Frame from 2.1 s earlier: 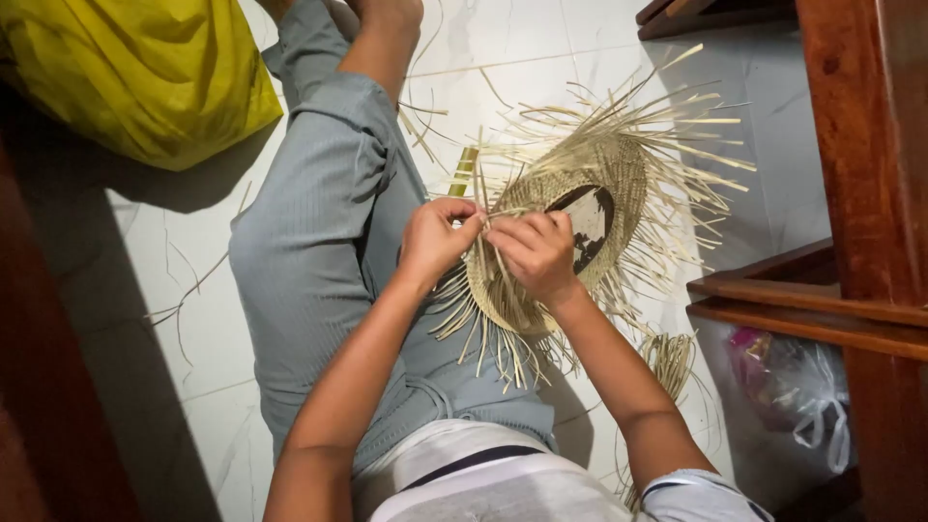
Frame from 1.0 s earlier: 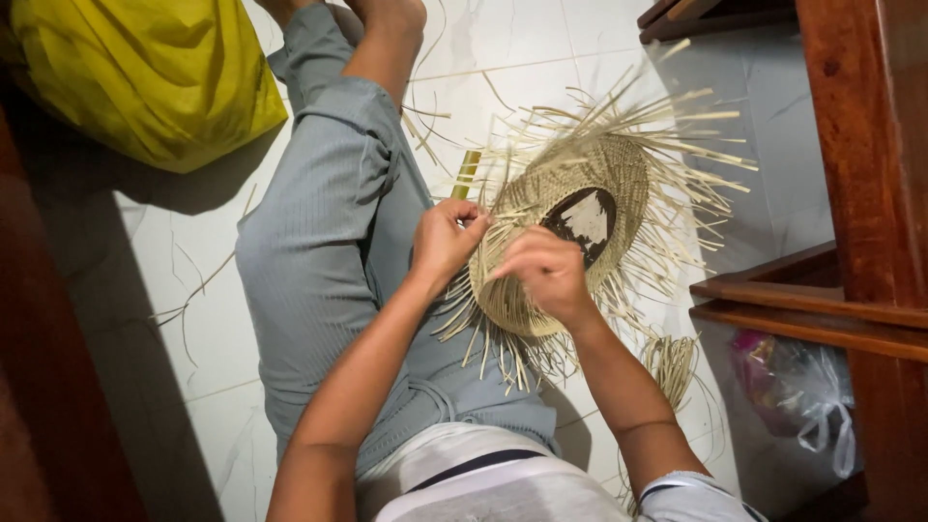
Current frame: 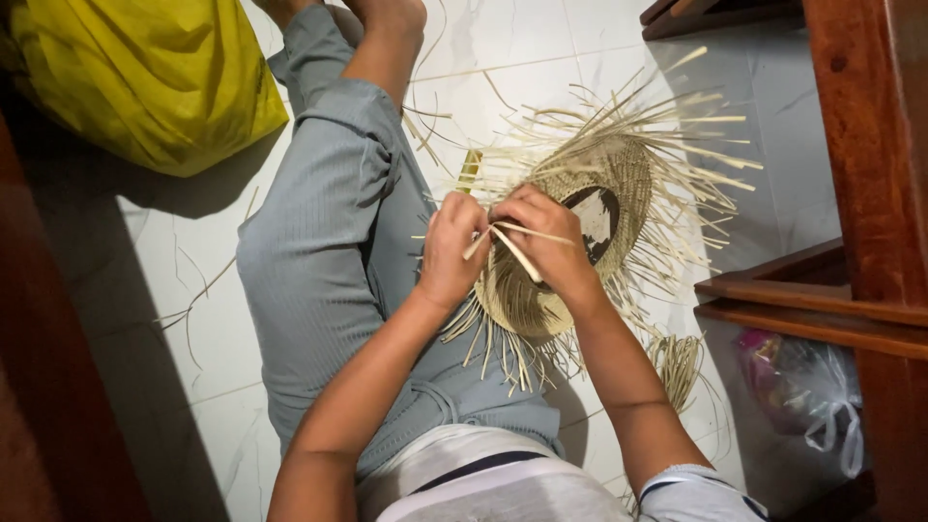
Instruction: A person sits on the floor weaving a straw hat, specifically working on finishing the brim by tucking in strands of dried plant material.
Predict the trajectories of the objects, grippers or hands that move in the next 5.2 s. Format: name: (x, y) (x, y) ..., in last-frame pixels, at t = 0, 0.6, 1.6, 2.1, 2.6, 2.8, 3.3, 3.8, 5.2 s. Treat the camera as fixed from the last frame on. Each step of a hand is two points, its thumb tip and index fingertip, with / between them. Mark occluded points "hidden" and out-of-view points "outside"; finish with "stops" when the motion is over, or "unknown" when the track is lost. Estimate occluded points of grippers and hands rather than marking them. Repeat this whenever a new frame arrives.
unfinished straw hat with dark centre: (570, 232) (586, 237) (596, 228) (598, 228) (596, 225) (597, 229) (596, 233) (599, 233) (590, 231)
left hand: (489, 235)/(481, 230) (496, 229)/(486, 231) (493, 230)/(492, 228) (497, 225)/(497, 217) (492, 221)/(497, 211) (499, 223)/(504, 215) (502, 222)/(501, 217) (501, 224)/(500, 215) (502, 222)/(493, 208)
right hand: (502, 227)/(493, 218) (488, 258)/(487, 263) (529, 215)/(533, 226) (552, 209)/(563, 196) (521, 231)/(511, 225) (514, 210)/(512, 209) (522, 232)/(523, 231) (520, 204)/(524, 203) (520, 212)/(521, 211)

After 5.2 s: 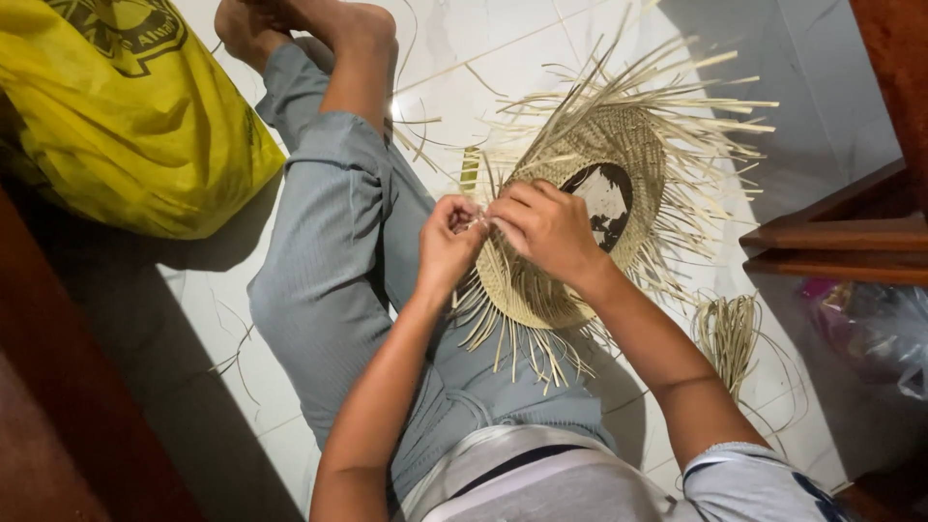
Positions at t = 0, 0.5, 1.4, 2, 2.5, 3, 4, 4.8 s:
left hand: (487, 224)/(474, 213) (487, 226)/(475, 228) (468, 224)/(468, 226) (475, 226)/(475, 226) (473, 219)/(477, 214) (473, 222)/(475, 213) (487, 222)/(484, 219) (489, 220)/(488, 228)
right hand: (497, 214)/(498, 212) (458, 260)/(457, 262) (493, 207)/(510, 205) (486, 211)/(487, 195) (488, 237)/(484, 230) (479, 200)/(488, 189) (510, 217)/(511, 215) (513, 244)/(514, 242)

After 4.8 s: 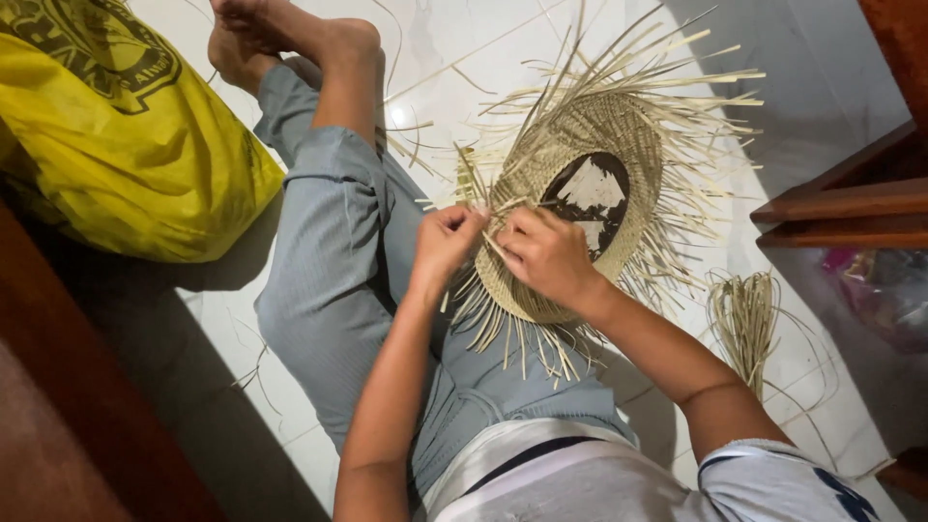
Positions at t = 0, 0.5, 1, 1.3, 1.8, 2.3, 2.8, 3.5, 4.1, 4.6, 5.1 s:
unfinished straw hat with dark centre: (577, 207) (580, 209) (580, 207) (578, 208) (574, 207) (567, 206) (565, 206) (548, 213) (544, 213) (541, 212) (536, 212)
left hand: (479, 223)/(480, 231) (488, 226)/(478, 216) (476, 209)/(472, 231) (463, 227)/(464, 225) (459, 233)/(461, 235) (463, 230)/(463, 233) (459, 231)/(463, 226) (458, 231)/(460, 222) (461, 227)/(458, 222) (458, 224)/(456, 221) (465, 228)/(462, 217)
right hand: (506, 243)/(506, 241) (495, 213)/(486, 204) (475, 242)/(471, 246) (476, 239)/(474, 229) (481, 241)/(488, 245) (504, 191)/(514, 193) (466, 220)/(469, 214) (455, 207)/(461, 199) (459, 199)/(462, 207) (482, 237)/(484, 234) (472, 212)/(467, 208)

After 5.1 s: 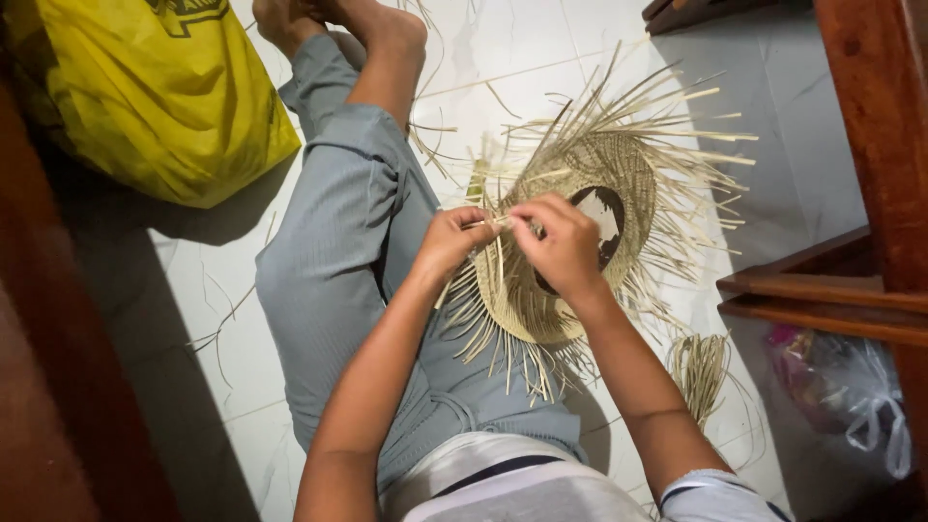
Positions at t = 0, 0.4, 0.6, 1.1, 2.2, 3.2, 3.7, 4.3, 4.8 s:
unfinished straw hat with dark centre: (571, 235) (571, 235) (581, 236) (589, 245) (580, 237) (611, 226) (609, 228) (575, 227) (568, 249)
left hand: (495, 232)/(493, 222) (495, 225)/(483, 211) (491, 212)/(488, 225) (495, 233)/(503, 231) (477, 225)/(479, 225) (488, 217)/(491, 211) (494, 217)/(496, 213) (486, 214)/(485, 207) (485, 214)/(486, 211)
right hand: (515, 217)/(513, 212) (505, 223)/(502, 218) (490, 246)/(488, 242) (460, 257)/(460, 253) (506, 215)/(520, 215) (520, 216)/(517, 210) (520, 198)/(523, 192) (498, 202)/(499, 198) (502, 234)/(509, 238)

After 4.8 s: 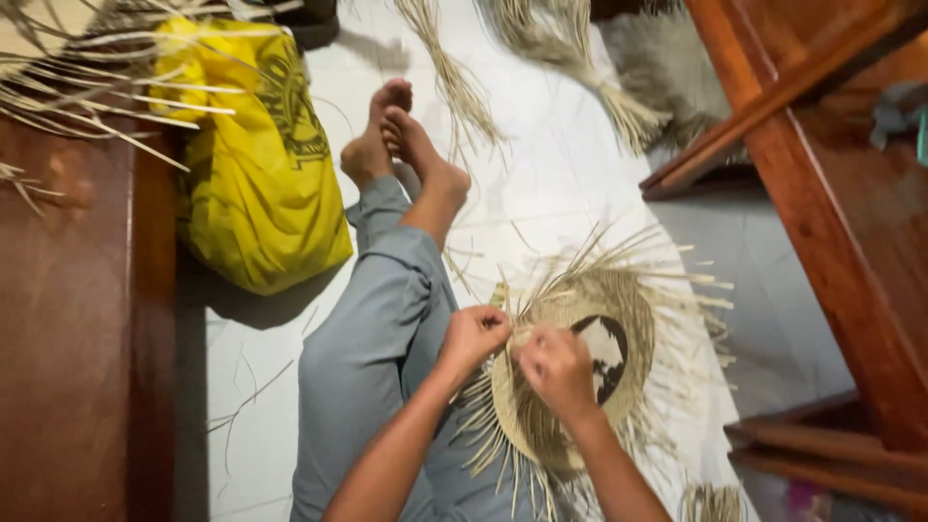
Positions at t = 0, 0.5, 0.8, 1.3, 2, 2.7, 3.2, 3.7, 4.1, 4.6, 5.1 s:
tied bundle of straw strands: (712, 505) (712, 505) (712, 505) (712, 505) (712, 505) (712, 505) (712, 505) (712, 505) (736, 396) (765, 259) (751, 271)
left hand: (505, 332)/(506, 330) (513, 333)/(502, 341) (434, 285)/(436, 286) (474, 251)/(449, 219) (447, 231)/(440, 204) (464, 263)/(458, 264) (465, 259)/(456, 259) (469, 254)/(462, 249) (470, 253)/(466, 250) (471, 245)/(475, 237) (472, 248)/(477, 242)
right hand: (519, 350)/(525, 353) (522, 374)/(521, 376) (597, 335)/(612, 320) (596, 344)/(614, 324) (596, 338)/(613, 319) (593, 339)/(610, 317) (694, 428)/(723, 415) unknown

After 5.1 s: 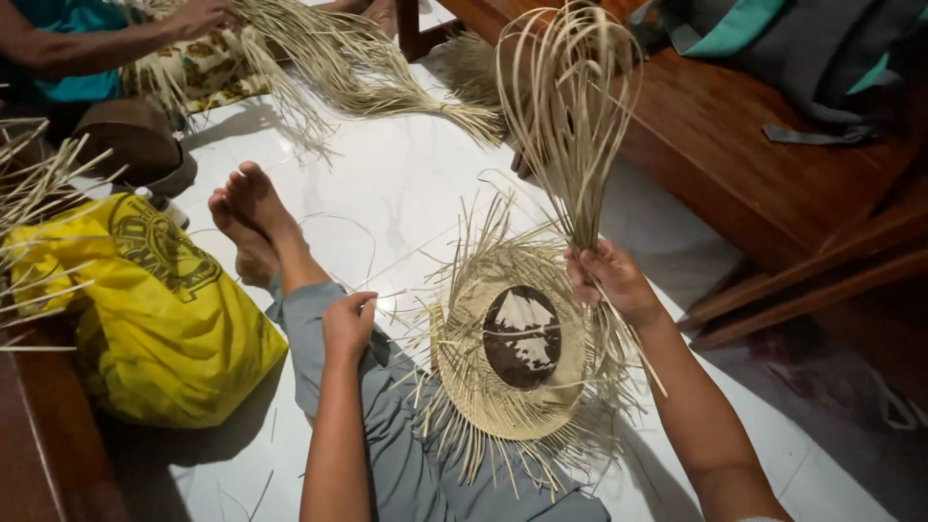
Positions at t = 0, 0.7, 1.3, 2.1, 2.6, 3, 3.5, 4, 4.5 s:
tied bundle of straw strands: (579, 196) (429, 278) (395, 261) (418, 278) (456, 305) (451, 314) (486, 320) (570, 338) (646, 206)
left hand: (372, 303)/(375, 296) (496, 331)/(453, 260) (332, 257)/(221, 228) (236, 275)/(289, 279) (221, 374)/(275, 375) (195, 383)/(261, 382) (325, 398)/(323, 405) (601, 516)/(575, 512) (574, 477)/(584, 437)
right hand: (584, 249)/(575, 259) (501, 272)/(492, 263) (486, 254)/(479, 248) (495, 277)/(490, 256) (520, 289)/(524, 231) (536, 299)/(535, 274) (537, 292)/(531, 271) (616, 316)/(552, 316) (661, 263)/(665, 258)

